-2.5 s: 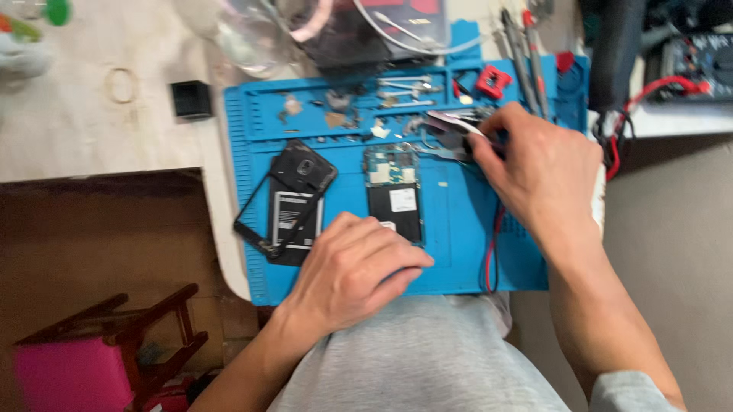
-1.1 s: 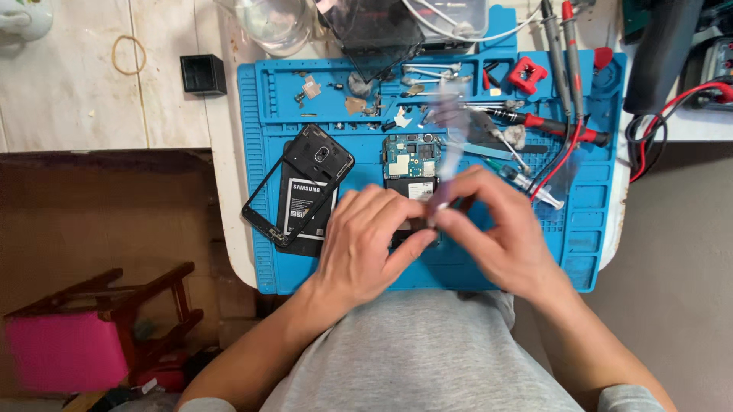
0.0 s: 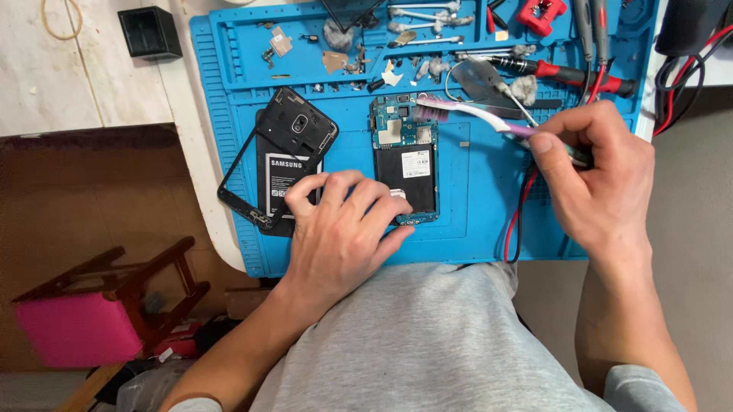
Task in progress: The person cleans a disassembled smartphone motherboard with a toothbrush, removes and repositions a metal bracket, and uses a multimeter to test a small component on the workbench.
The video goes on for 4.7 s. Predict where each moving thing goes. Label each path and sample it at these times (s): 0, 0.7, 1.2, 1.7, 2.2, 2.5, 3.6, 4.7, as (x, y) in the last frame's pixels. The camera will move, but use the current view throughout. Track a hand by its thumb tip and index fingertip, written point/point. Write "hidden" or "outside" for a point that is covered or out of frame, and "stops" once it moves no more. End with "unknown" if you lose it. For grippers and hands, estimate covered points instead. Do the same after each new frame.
pink and white toothbrush: (504, 127) (479, 134) (467, 132) (461, 141) (467, 131) (496, 110) (511, 110) (506, 110)
left hand: (413, 219)/(403, 211) (418, 222)/(409, 186) (407, 209)/(395, 162) (404, 208)/(394, 161) (404, 208)/(397, 161) (403, 207)/(395, 161) (409, 113)/(391, 95) (357, 123)/(369, 125)
right hand: (541, 133)/(548, 134) (508, 141)/(520, 135) (485, 144)/(505, 136) (481, 146)/(502, 139) (481, 150)/(501, 139) (506, 129)/(527, 124) (541, 123)/(550, 123) (538, 124)/(548, 121)

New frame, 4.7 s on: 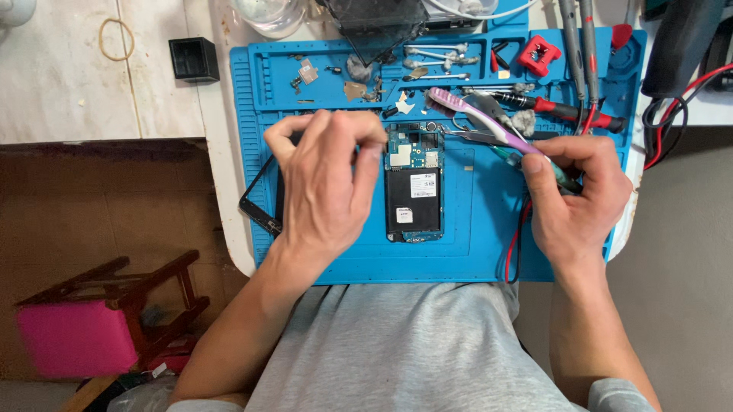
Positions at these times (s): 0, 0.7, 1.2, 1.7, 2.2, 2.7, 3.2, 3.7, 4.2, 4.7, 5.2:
pink and white toothbrush: (505, 137) (502, 139) (491, 146) (473, 153) (466, 153) (493, 144) (466, 165) (513, 145) (499, 154) (523, 140) (556, 143)
left hand: (372, 142)/(382, 143) (358, 127)/(363, 94) (373, 122)/(365, 101) (404, 188)/(402, 170) (402, 191)/(402, 167) (402, 193)/(402, 169) (402, 193)/(402, 169) (403, 192)/(402, 170) (402, 192)/(402, 170) (405, 187)/(404, 167) (433, 116)/(415, 122)
right hand: (534, 151)/(543, 148) (533, 153)/(542, 150) (520, 157)/(530, 156) (494, 164)/(508, 158) (481, 164)/(498, 161) (505, 164)/(523, 160) (484, 173)/(499, 170) (535, 154)/(549, 156) (516, 155)/(537, 162) (530, 152)/(550, 155) (577, 152)/(597, 159)

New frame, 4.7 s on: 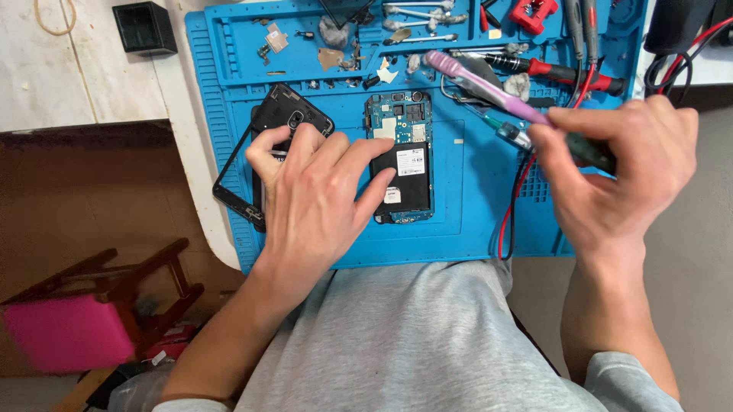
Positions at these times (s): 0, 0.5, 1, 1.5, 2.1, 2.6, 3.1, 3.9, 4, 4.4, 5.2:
pink and white toothbrush: (515, 106) (552, 108) (558, 106) (549, 106) (542, 107) (541, 107) (533, 107) stops
blue-green phone motherboard: (399, 121) (399, 121) (399, 121) (399, 121) (399, 121) (396, 129) (393, 158) stops
left hand: (389, 164)/(386, 142) (416, 83)/(397, 90) (411, 61)/(399, 83) (403, 80)/(399, 82) (405, 159)/(390, 98) (400, 150)/(384, 96) (401, 146)/(367, 133) (388, 65)/(378, 103) (392, 64)/(380, 96) (384, 76)/(382, 91) (381, 192)/(372, 130)
right hand: (523, 119)/(546, 122) (574, 117)/(596, 125) (576, 116)/(595, 120) (573, 115)/(592, 120) (567, 116)/(582, 120) (567, 116)/(582, 121) (554, 116)/(570, 120) stops

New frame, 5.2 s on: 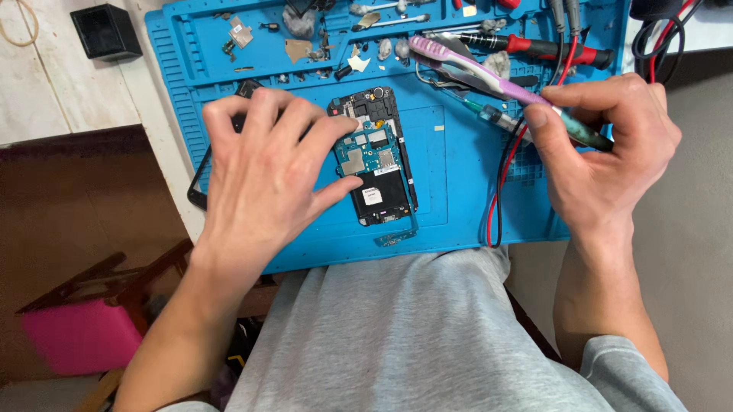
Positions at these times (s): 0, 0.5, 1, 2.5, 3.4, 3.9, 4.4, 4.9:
pink and white toothbrush: (511, 90) (517, 89) (518, 75) (468, 94) (461, 92) stops
blue-green phone motherboard: (366, 153) (366, 156) (354, 145) (298, 173) (267, 172) (294, 190) (357, 159) (367, 148)
left hand: (362, 187)/(345, 123) (361, 176)/(344, 129) (358, 179)/(334, 111) (321, 215)/(298, 112) (292, 207)/(272, 112) (297, 219)/(296, 118) (356, 174)/(344, 133) (370, 158)/(340, 109)
right hand: (533, 98)/(550, 100) (545, 99)/(558, 99) (565, 108)/(563, 91) (517, 124)/(520, 103) (504, 113)/(510, 99) stops

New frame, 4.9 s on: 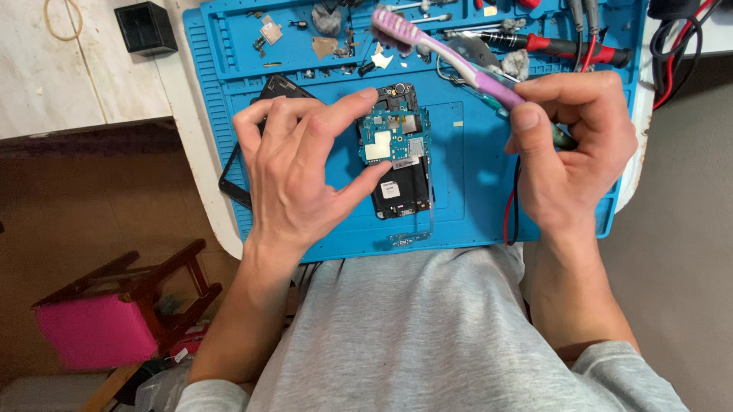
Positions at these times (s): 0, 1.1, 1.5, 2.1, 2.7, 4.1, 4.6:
pink and white toothbrush: (483, 81) (477, 98) (475, 106) (459, 117) (482, 71) (449, 57) (449, 57)
blue-green phone motherboard: (391, 137) (385, 132) (388, 133) (368, 115) (360, 115) (388, 117) (385, 119)
left hand: (391, 149)/(367, 99) (389, 152)/(357, 98) (391, 150)/(361, 98) (375, 137)/(329, 86) (359, 140)/(304, 81) (388, 150)/(353, 88) (378, 182)/(356, 107)
right hand: (528, 105)/(531, 92) (490, 112)/(513, 103) (487, 122)/(513, 105) (448, 134)/(451, 108) (505, 93)/(486, 79) (391, 133)/(401, 91) (386, 138)/(396, 104)

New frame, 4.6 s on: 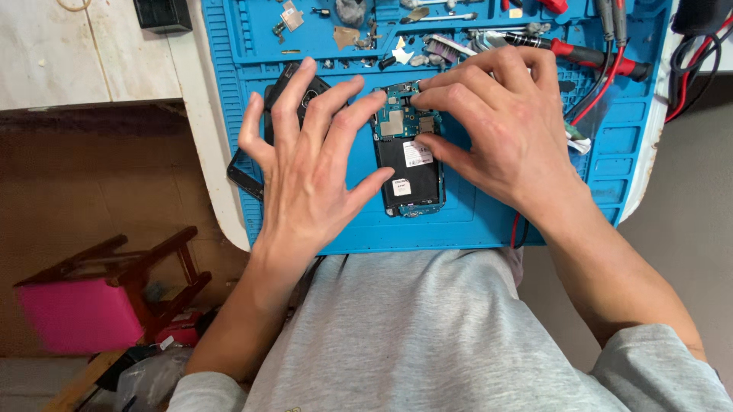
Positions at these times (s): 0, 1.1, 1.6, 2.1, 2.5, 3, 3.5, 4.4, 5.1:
pink and white toothbrush: (470, 53) (470, 53) (470, 53) (470, 53) (470, 53) (470, 53) (502, 82) (474, 107) (459, 107)
left hand: (391, 177)/(378, 99) (398, 183)/(376, 92) (392, 177)/(380, 117) (392, 182)/(384, 114) (386, 179)/(386, 108) (366, 134)/(375, 114) (377, 155)/(383, 122) (395, 181)/(379, 122) (394, 179)/(378, 123)
right hand: (406, 132)/(419, 98) (408, 135)/(423, 99) (409, 133)/(417, 100) (411, 133)/(422, 105) (413, 133)/(423, 108) (414, 131)/(424, 109) (485, 103)/(496, 62) (500, 112)/(512, 98) (467, 112)/(480, 109)

